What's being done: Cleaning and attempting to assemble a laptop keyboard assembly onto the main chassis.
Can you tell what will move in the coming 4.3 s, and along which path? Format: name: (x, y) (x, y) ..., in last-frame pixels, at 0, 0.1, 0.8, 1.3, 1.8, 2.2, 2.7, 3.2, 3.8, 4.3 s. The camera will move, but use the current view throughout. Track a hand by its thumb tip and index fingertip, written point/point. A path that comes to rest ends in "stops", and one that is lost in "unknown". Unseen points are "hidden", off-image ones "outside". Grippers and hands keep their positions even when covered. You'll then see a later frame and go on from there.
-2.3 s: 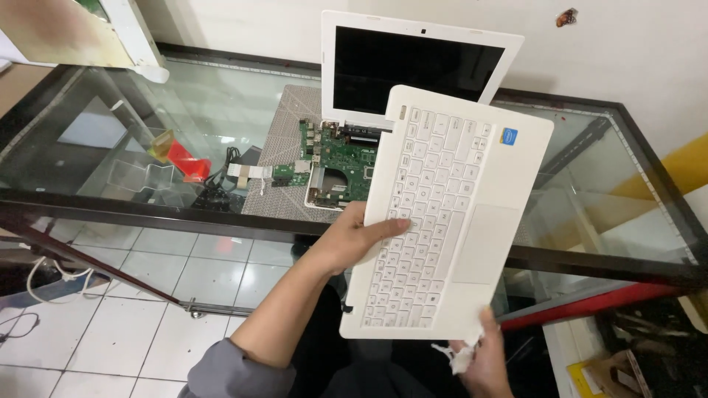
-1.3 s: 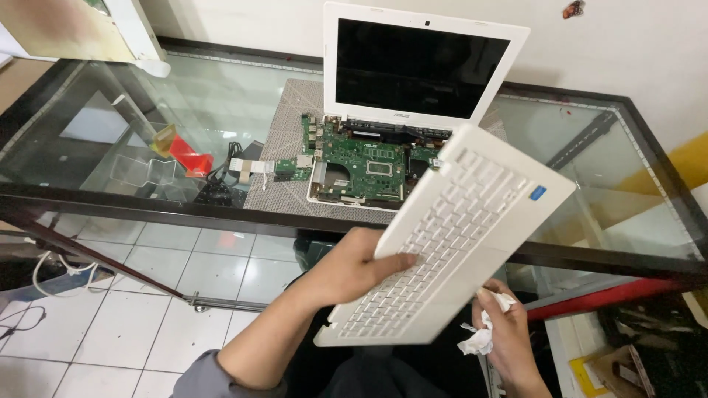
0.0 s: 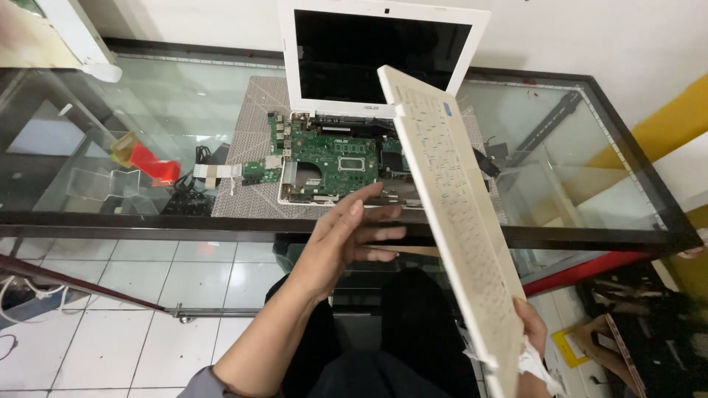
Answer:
white laptop keyboard assembly: (459, 221) (474, 216) (481, 208) (445, 163) (421, 171) (419, 176) (431, 177) (414, 211) (515, 211) (545, 157)
crumpled white tissue: (533, 365) (522, 359) (534, 358) (540, 283) (514, 263) (525, 272) (536, 271) (525, 315) (575, 345) (543, 232)
left hand: (358, 204)/(381, 187) (365, 208)/(373, 175) (363, 143)/(354, 125) (296, 131)/(303, 151) (292, 141)/(305, 151) (291, 152)/(299, 147) (299, 158)/(308, 148) (299, 178)/(308, 176) (260, 165)/(267, 160) (293, 179)/(276, 162)
right hand: (510, 304)/(479, 280) (516, 305)/(497, 282) (537, 313)/(499, 283) (559, 242)/(529, 249) (519, 224)/(516, 231) (525, 229)/(515, 236) (536, 227)/(525, 236) (511, 246)/(500, 243) (575, 280)/(562, 277) (553, 198)/(553, 199)

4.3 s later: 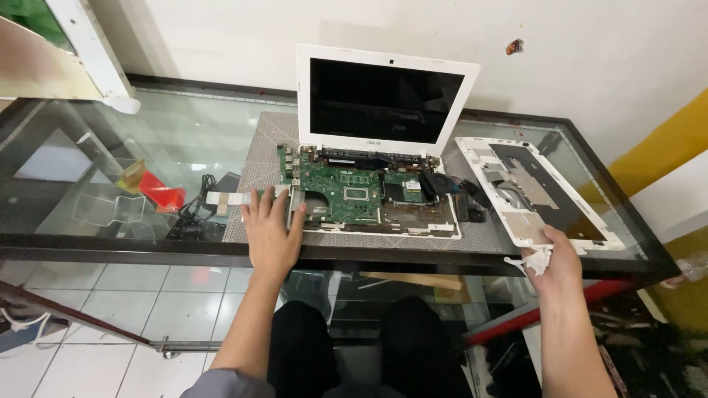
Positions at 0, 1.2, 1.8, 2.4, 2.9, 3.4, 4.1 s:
crumpled white tissue: (535, 261) (538, 256) (538, 255) (522, 256) (508, 206) (447, 162) (447, 164)
black ribbon cable with blue tab: (462, 188) (462, 188) (462, 188) (462, 188) (462, 188) (462, 188) (445, 186)
right hand: (543, 229)/(543, 230) (542, 235)/(546, 236) (543, 247)/(555, 238) (516, 261)/(536, 236) (509, 214)/(514, 197) (452, 171)/(455, 162) (454, 186)/(449, 181)

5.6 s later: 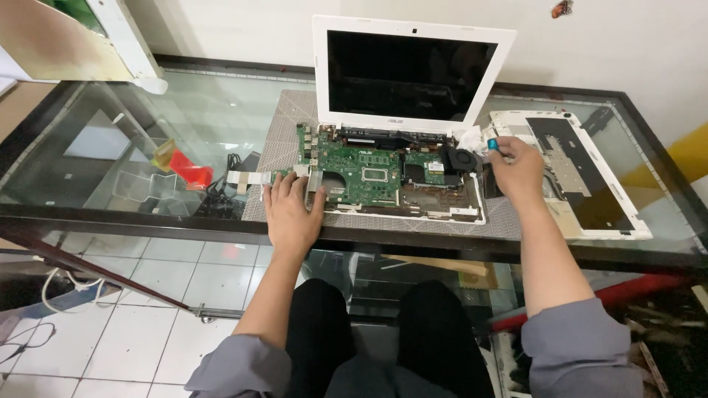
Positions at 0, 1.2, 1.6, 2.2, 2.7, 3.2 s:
black ribbon cable with blue tab: (491, 166) (503, 162) (506, 156) (509, 168) (508, 159) (505, 166)
right hand: (493, 154)/(497, 141) (500, 137)/(509, 136) (516, 124)/(523, 130) (500, 136)/(511, 138) (505, 124)/(512, 130) (505, 160)/(511, 162)

